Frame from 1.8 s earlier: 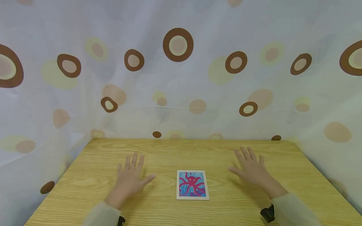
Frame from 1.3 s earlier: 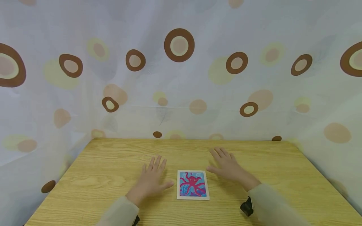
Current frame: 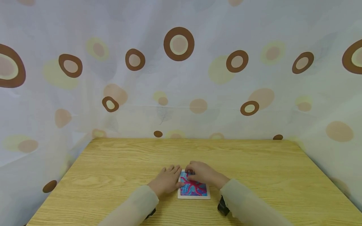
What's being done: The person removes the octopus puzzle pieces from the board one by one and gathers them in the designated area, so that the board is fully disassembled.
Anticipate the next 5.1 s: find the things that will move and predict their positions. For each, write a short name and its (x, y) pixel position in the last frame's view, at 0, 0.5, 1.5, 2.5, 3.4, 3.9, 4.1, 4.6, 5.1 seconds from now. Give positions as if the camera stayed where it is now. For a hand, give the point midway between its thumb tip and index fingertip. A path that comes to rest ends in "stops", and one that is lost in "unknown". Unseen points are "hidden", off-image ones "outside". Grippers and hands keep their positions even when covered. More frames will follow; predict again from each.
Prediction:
light blue corner puzzle piece with red edge markings: (184, 175) (184, 175) (184, 173) (219, 166) stops
right hand: (190, 173) (190, 173) (191, 169) (223, 162) (224, 161) (205, 163) (199, 168) (192, 174) (192, 175)

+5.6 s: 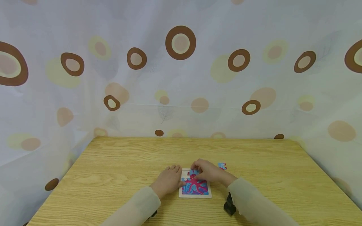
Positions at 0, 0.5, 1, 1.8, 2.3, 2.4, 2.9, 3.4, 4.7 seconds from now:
blue edge puzzle piece with octopus head top: (194, 173) (194, 172) (209, 162) (250, 163) (255, 166) stops
right hand: (196, 171) (195, 170) (212, 161) (250, 161) (256, 165) (256, 165) (255, 161) (227, 157) (203, 175)

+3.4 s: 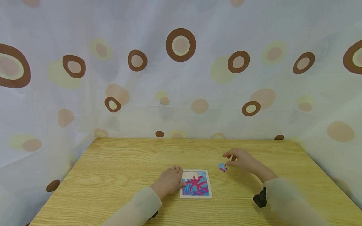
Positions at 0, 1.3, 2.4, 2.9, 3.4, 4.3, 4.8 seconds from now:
light blue corner puzzle piece with tentacle tip: (203, 175) (203, 175) (202, 175) (203, 175) (203, 174) (266, 160) (290, 168)
right hand: (227, 158) (203, 176) (204, 173) (204, 175) (205, 171) (266, 158) (291, 166)

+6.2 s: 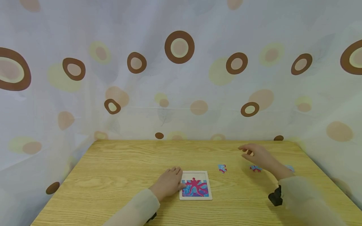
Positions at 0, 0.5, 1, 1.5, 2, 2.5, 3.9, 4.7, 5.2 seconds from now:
blue puzzle piece with curved red tentacle: (186, 183) (186, 183) (186, 183) (186, 184) (186, 184) (187, 183) (194, 177) (232, 195) (235, 203)
right hand: (242, 151) (208, 165) (193, 181) (193, 182) (193, 181) (193, 181) (201, 172) (236, 187) (238, 195)

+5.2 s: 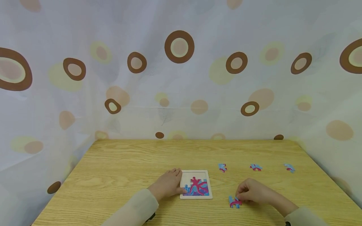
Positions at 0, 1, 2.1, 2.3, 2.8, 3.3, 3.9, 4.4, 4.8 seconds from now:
red octopus body puzzle piece: (195, 183) (195, 183) (195, 182) (195, 182) (196, 181) (197, 179) (225, 179) (259, 192) (274, 203)
right hand: (239, 194) (219, 177) (197, 179) (198, 178) (199, 174) (201, 171) (228, 172) (260, 183) (274, 192)

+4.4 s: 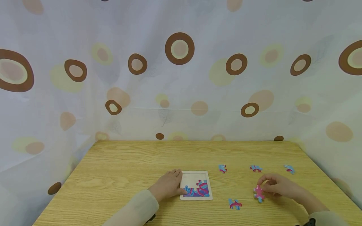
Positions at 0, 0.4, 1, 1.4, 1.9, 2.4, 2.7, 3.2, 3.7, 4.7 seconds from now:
red octopus body puzzle piece: (259, 193) (274, 204) (276, 205) (275, 202) stops
right hand: (260, 184) (274, 193) (276, 193) (268, 186) (237, 173) (216, 179) (209, 180) (205, 181) (206, 182) (208, 184)

